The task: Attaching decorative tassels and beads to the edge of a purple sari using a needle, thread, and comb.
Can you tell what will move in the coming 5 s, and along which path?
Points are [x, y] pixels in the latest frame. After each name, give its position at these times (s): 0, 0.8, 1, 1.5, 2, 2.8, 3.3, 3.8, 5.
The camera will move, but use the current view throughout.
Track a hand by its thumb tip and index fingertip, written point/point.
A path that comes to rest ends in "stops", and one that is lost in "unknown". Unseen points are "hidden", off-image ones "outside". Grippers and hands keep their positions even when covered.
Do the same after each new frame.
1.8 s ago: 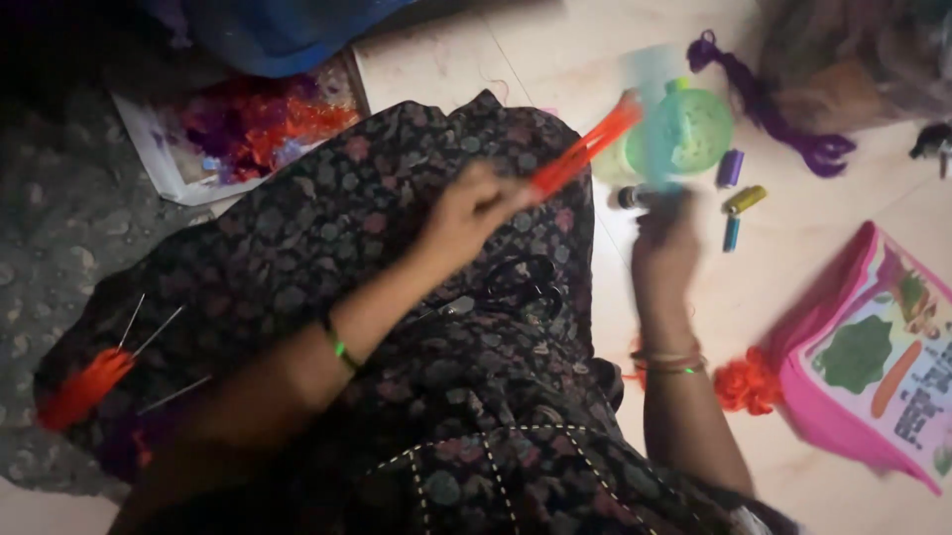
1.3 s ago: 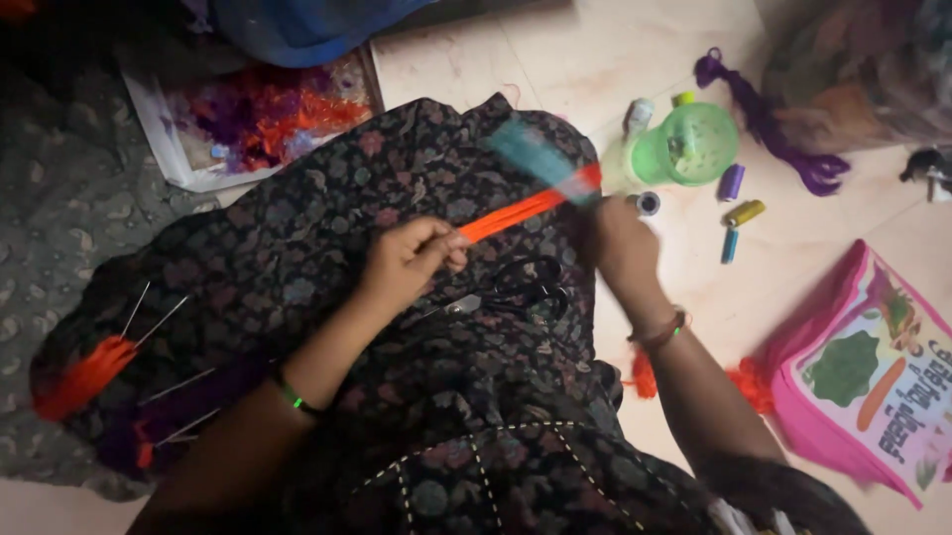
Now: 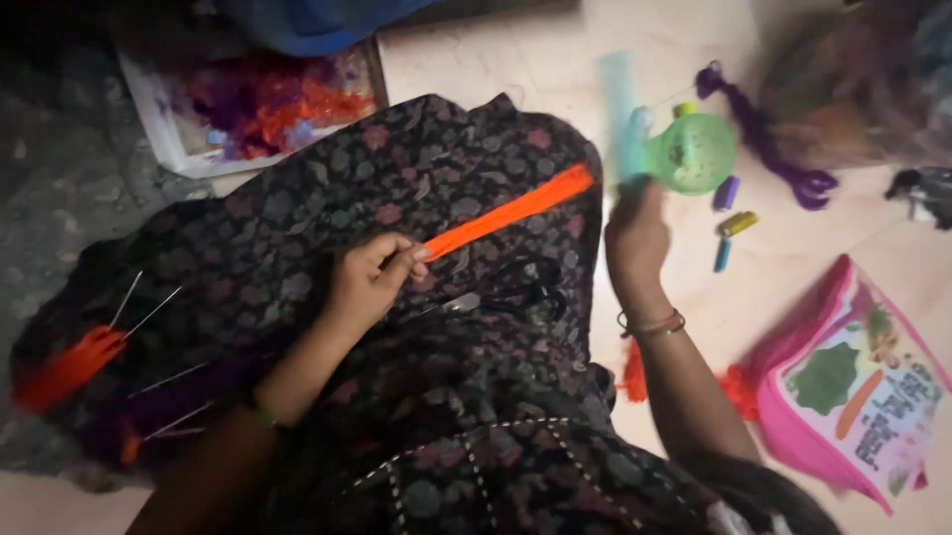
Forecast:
turquoise plastic comb: [622, 119] [516, 146] [588, 126] [594, 135] [498, 295] stops
orange thread bundle with needle: [506, 214] [496, 207] [499, 216] [490, 214] hidden hidden hidden hidden [336, 272]
left hand: [418, 251]/[418, 258] [411, 251]/[413, 256] [404, 251]/[410, 255] [397, 251]/[404, 256] [221, 189]/[235, 200] [235, 201]/[232, 190] [239, 246]/[232, 234] [349, 273]/[349, 264] [122, 279]/[157, 267]
right hand: [632, 188]/[648, 181] [583, 201]/[585, 191] [605, 196]/[615, 193] [588, 210]/[600, 200] [739, 225]/[737, 228] [801, 63]/[835, 64] unknown

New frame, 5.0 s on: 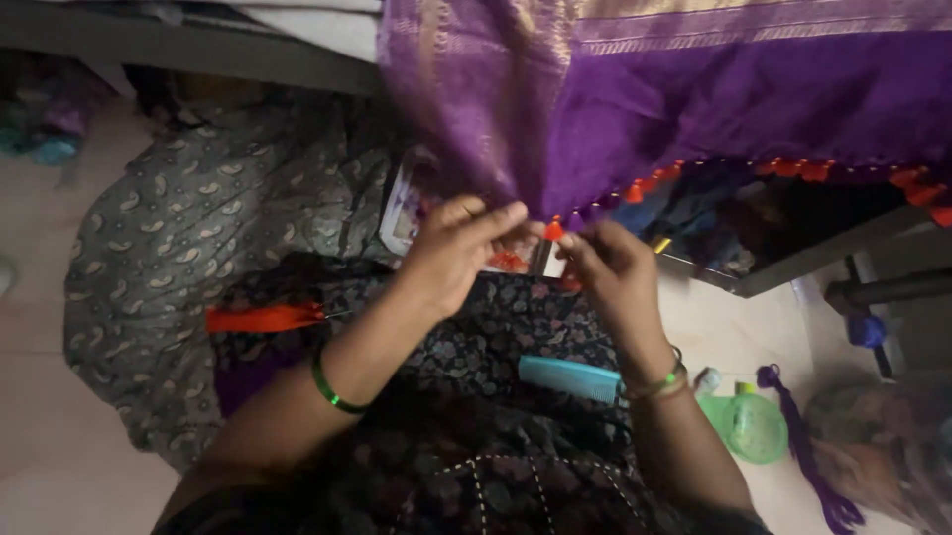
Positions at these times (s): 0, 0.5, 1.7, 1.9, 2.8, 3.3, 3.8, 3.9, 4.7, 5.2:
orange thread bundle with needle: [571, 279] [533, 283] [509, 279] [513, 263] [659, 207] [509, 286] [522, 263] [523, 265] [514, 247] [515, 266]
purple sari with gold border: [640, 97] [598, 130] [631, 105] [630, 101] [617, 115] [623, 112] [665, 66] [667, 67] [701, 49] [695, 59]
left hand: [516, 207]/[524, 213] [521, 262]/[530, 253] [529, 219]/[542, 248] [519, 223]/[542, 248] [515, 225]/[526, 238] [525, 242]/[542, 240] [511, 234]/[509, 222] [519, 231]/[519, 220] [528, 219]/[532, 219] [527, 218]/[533, 224]
right hand: [570, 239]/[573, 241] [551, 261]/[543, 261] [542, 237]/[550, 244] [580, 211]/[597, 209] unknown

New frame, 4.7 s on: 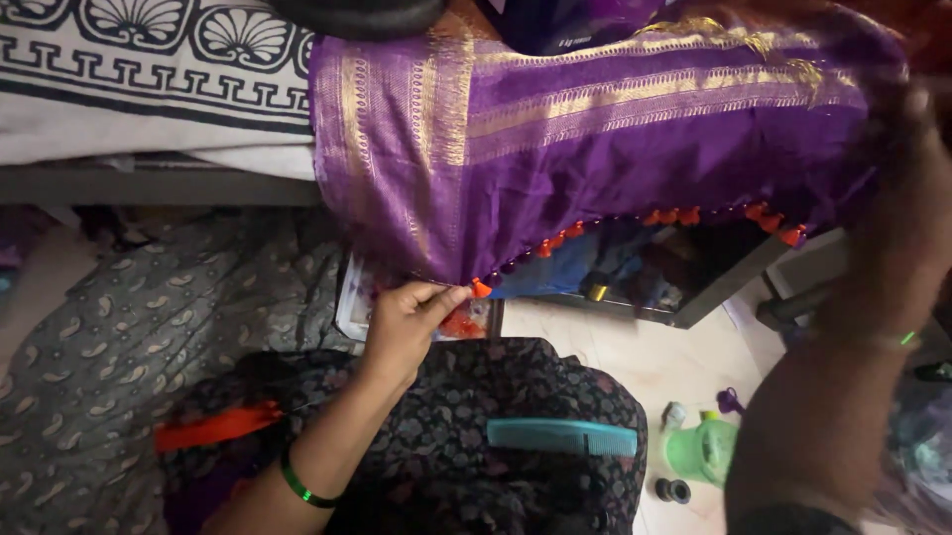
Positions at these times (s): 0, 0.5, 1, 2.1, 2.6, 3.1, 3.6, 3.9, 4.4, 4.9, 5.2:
orange thread bundle with needle: [454, 320] [455, 338] hidden hidden [451, 316] [449, 354] [441, 355] [437, 356] [444, 345] [450, 333] [451, 333]
purple sari with gold border: [580, 134] [575, 143] [559, 143] [517, 186] [513, 196] [540, 173] [547, 178] [531, 181] [556, 182] [535, 182] [549, 185]
thin gold thread strand: hidden hidden hidden [446, 335] [479, 346] hidden hidden hidden hidden hidden hidden
left hand: [461, 293]/[466, 292] [459, 294]/[466, 297] [457, 295]/[462, 296] [455, 301]/[465, 304] [443, 287]/[464, 293] [453, 300]/[462, 295] [434, 293]/[433, 285] [450, 293]/[456, 295] [443, 304]/[441, 294] [447, 294]/[453, 291] [450, 298]/[447, 290]
right hand: [894, 104]/[885, 100] [865, 93]/[877, 71] [716, 248]/[708, 250] [444, 359]/[424, 310] [513, 372]/[510, 344] [446, 297]/[427, 290] [431, 263]/[434, 254] [450, 299]/[448, 282] [435, 276]/[428, 265] [482, 301]/[476, 293] [448, 281]/[427, 274]

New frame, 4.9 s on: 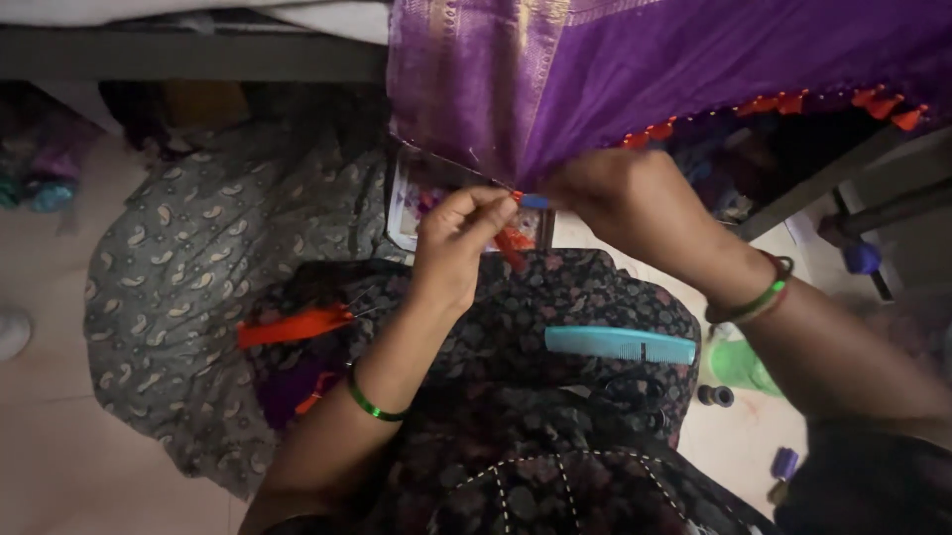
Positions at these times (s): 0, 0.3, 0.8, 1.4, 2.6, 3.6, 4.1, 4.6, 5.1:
orange thread bundle with needle: [510, 248] [511, 248] [512, 248] [511, 262] [542, 226] [542, 226] [542, 226] [542, 226] [512, 239]
purple sari with gold border: [625, 67] [646, 69] [629, 63] [619, 76] [619, 77] [611, 77] [620, 73] [607, 74] [596, 68]
left hand: [508, 205]/[513, 203] [512, 209]/[508, 200] [523, 204]/[524, 201] [521, 200]/[509, 199] [523, 217]/[523, 212] [530, 235]/[527, 231] [515, 189]/[542, 164] [510, 186]/[503, 193] [523, 195]/[527, 186]
right hand: [553, 211]/[546, 202] [515, 188]/[493, 178] [535, 192]/[541, 190] [539, 191]/[535, 194] [551, 209]/[538, 176] [554, 176]/[562, 168] [552, 214]/[552, 203] [577, 214]/[543, 198] [564, 209]/[555, 196]

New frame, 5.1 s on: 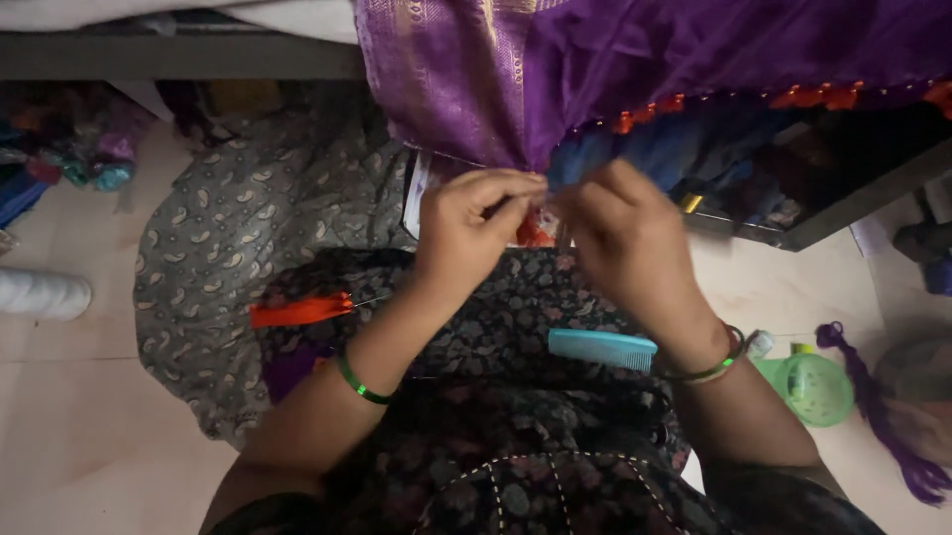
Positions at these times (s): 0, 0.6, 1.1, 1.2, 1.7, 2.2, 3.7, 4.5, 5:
orange thread bundle with needle: [506, 240] [483, 251] [507, 239] [507, 245] [524, 246] [493, 184] [481, 172] [505, 161] [492, 179]
purple sari with gold border: [602, 62] [601, 69] [610, 75] [605, 75] [616, 82] [574, 69] [571, 58] [630, 36] [616, 40]
black-handled scissors: hidden hidden hidden hidden hidden hidden [598, 274] [659, 227] [601, 189]
thin gold thread strand: [562, 238] [552, 223] [543, 209] [537, 212] [560, 247] hidden [473, 179] hidden hidden
left hand: [528, 194]/[532, 185] [495, 196]/[497, 193] [516, 203]/[517, 203] [524, 212]/[524, 208] [494, 188]/[488, 192] [499, 215]/[497, 211] [460, 191]/[460, 190] [509, 161]/[520, 163] [496, 170]/[510, 178]
right hand: [567, 210]/[557, 196] [518, 205]/[501, 181] [542, 219]/[537, 197] [543, 219]/[541, 201] [556, 198]/[572, 201] [578, 358]/[568, 340] [625, 339]/[635, 334] [687, 311]/[717, 268] [617, 262]/[638, 197]

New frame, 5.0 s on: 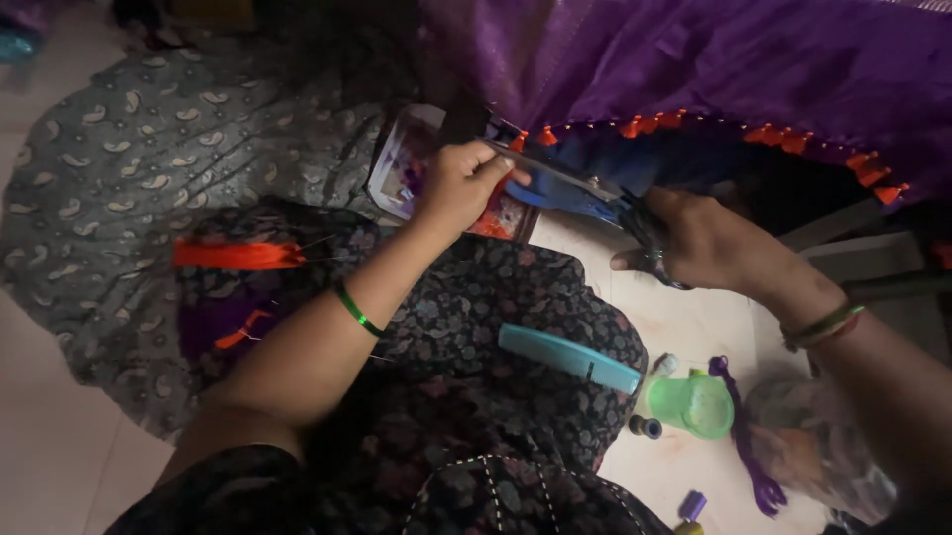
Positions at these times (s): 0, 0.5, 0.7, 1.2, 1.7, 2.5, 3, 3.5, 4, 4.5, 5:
orange thread bundle with needle: [507, 166] [457, 238] [423, 298] [398, 305] [571, 192] [674, 245] [521, 268] [532, 264] [497, 258] [502, 231] [498, 221]
purple sari with gold border: [662, 62] [609, 111] [609, 111] [609, 111] [609, 111] [609, 111] [644, 107] [623, 103] [618, 109] [644, 68] [678, 40]
black-handled scissors: [607, 198] [603, 258] [581, 365] hidden hidden hidden hidden hidden hidden hidden hidden
left hand: [509, 160]/[520, 170] [464, 212]/[474, 220] [424, 300]/[433, 307] [364, 301]/[377, 307] [450, 204]/[435, 192] [481, 247]/[487, 239] [525, 152]/[526, 180] [497, 196]/[503, 201] [503, 207]/[514, 210] [511, 192]/[521, 206] [500, 173]/[510, 200]
right hand: [613, 266]/[636, 212] [634, 310]/[626, 287] [621, 382]/[606, 365] [440, 285]/[431, 276] [615, 191]/[616, 180] [827, 237]/[820, 231] [529, 264]/[539, 253] [521, 213]/[511, 214] [527, 221]/[521, 219] [568, 207]/[584, 196] [518, 191]/[522, 187]

